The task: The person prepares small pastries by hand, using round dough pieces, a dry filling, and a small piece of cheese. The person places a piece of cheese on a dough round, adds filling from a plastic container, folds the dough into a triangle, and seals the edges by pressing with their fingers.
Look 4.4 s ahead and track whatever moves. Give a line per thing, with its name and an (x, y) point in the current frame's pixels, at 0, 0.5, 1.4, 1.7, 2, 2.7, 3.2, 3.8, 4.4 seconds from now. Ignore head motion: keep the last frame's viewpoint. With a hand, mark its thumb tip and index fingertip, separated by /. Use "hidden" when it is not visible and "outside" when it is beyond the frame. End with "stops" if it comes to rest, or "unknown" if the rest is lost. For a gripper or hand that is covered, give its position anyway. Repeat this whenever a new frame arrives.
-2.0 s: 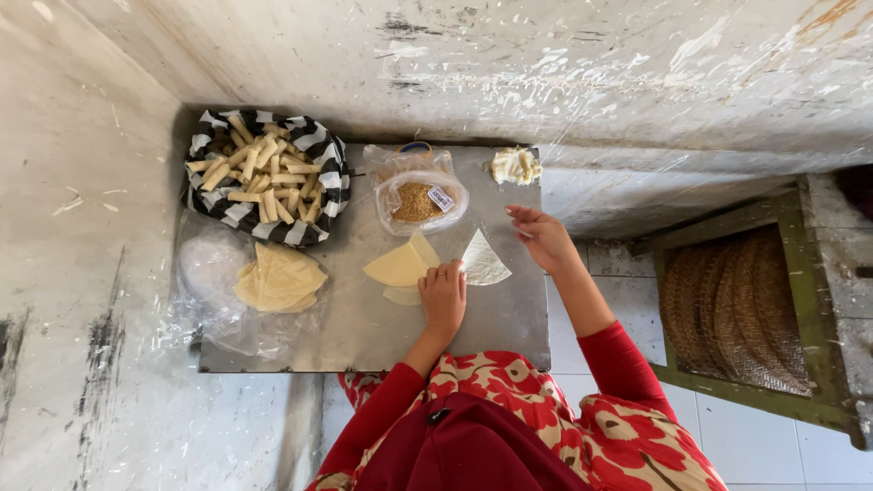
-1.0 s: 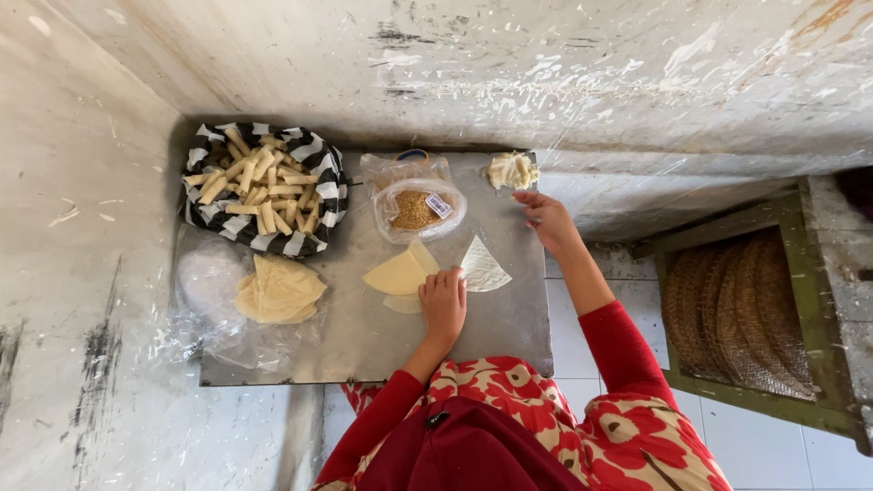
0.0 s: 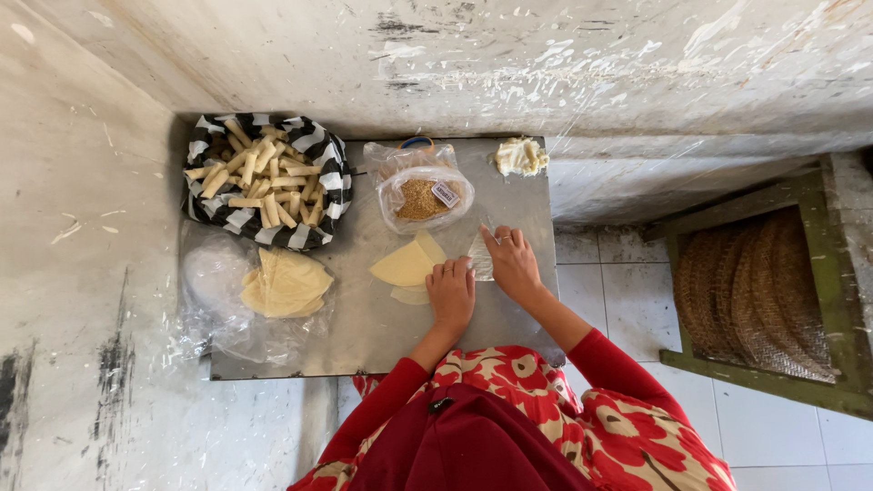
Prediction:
right hand: (501, 256)/(484, 227) (516, 258)/(490, 236) (518, 251)/(501, 237) (503, 256)/(478, 234) (519, 255)/(497, 240) (548, 197)/(527, 161) (539, 202)/(513, 181) (515, 252)/(491, 232) (514, 263)/(483, 239)

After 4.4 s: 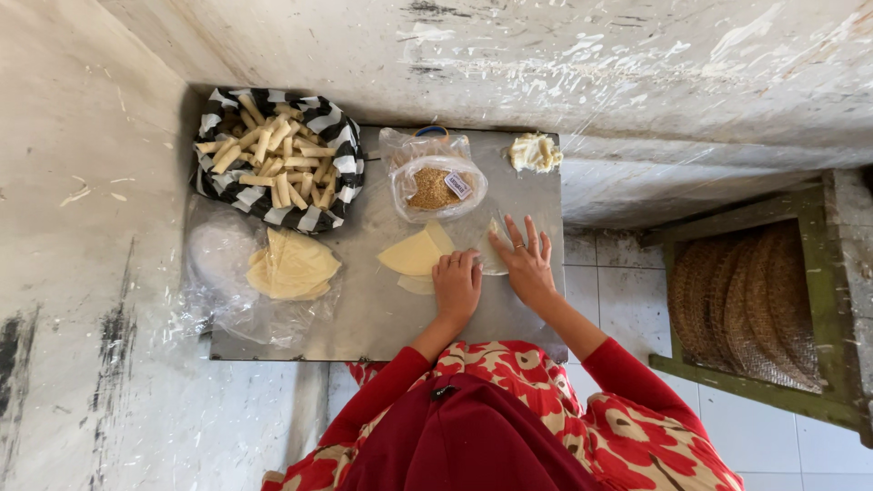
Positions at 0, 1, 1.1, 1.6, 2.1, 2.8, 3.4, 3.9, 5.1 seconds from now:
right hand: (520, 260)/(491, 234) (513, 257)/(507, 242) (514, 275)/(508, 243) (526, 294)/(507, 245) (516, 307)/(512, 259) (531, 281)/(530, 262) (473, 189)/(478, 186) (480, 194)/(475, 188) (471, 178)/(470, 172)

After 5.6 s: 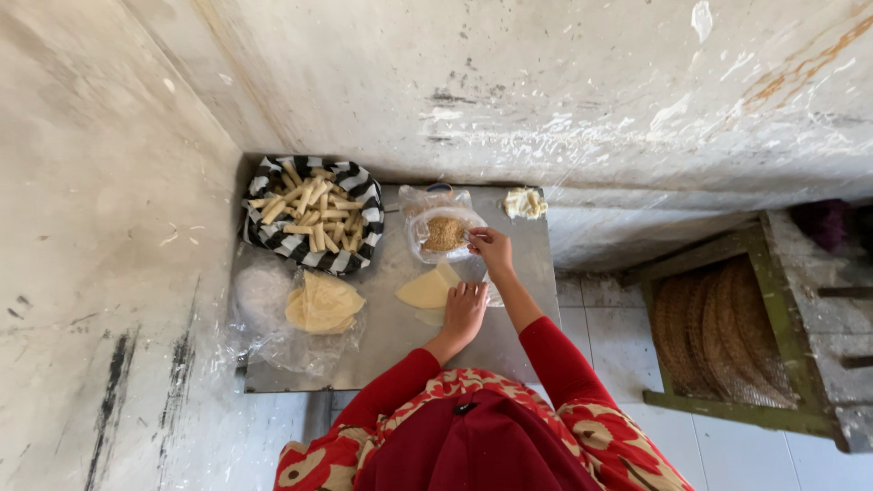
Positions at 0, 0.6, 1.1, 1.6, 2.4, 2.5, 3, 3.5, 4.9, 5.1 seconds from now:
small white scoop with purple label: (467, 236) (504, 297) (500, 294) (527, 274) (528, 266) stops
left hand: (486, 298)/(482, 288) (482, 307)/(480, 286) (481, 306)/(478, 287) (485, 310)/(485, 287) (490, 310)/(493, 302) (490, 307)/(492, 300) (490, 296)/(484, 286) (491, 297)/(486, 295) (487, 285)/(480, 275) (476, 282)/(469, 268)
right hand: (468, 233)/(467, 228) (512, 297)/(510, 293) (511, 302)/(502, 291) (537, 273)/(535, 264) (502, 303)/(504, 293) (500, 306)/(502, 296) (495, 296)/(504, 281) (503, 298)/(501, 291) (510, 294)/(498, 285) (511, 296)/(500, 272)

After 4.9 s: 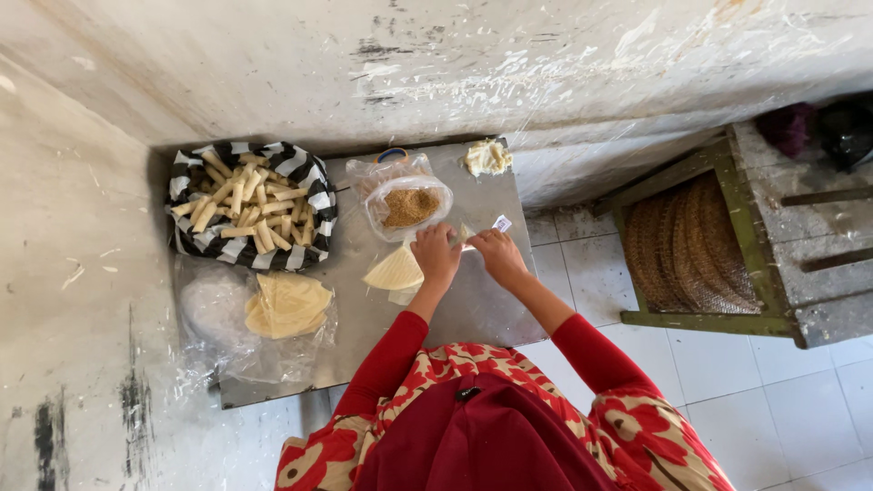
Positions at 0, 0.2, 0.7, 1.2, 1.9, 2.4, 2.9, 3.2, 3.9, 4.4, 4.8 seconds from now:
triangular pastry wrapper: (467, 241) (464, 234) (467, 217) (435, 242) (234, 205) hidden hidden hidden hidden hidden hidden
triangular pastry wrapper: (393, 270) (393, 270) (393, 270) (393, 270) (394, 264) (425, 240) (472, 252) (479, 249) (475, 247) (462, 249) (462, 249)
left hand: (460, 245)/(451, 235) (448, 245)/(438, 231) (406, 258)/(397, 249) (430, 252)/(428, 244) (240, 206)/(225, 204) (420, 261)/(408, 248) (458, 251)/(453, 245) (459, 250)/(455, 247) (457, 249)/(447, 241) (450, 250)/(440, 237) (449, 251)/(440, 238)
right hand: (485, 251)/(471, 242) (487, 253)/(472, 229) (478, 225)/(466, 198) (442, 244)/(445, 227) (395, 283)/(394, 277) (444, 252)/(438, 236) (489, 231)/(487, 224) (507, 193)/(494, 164) (501, 215)/(485, 196) (489, 247)/(462, 226) (500, 257)/(472, 239)

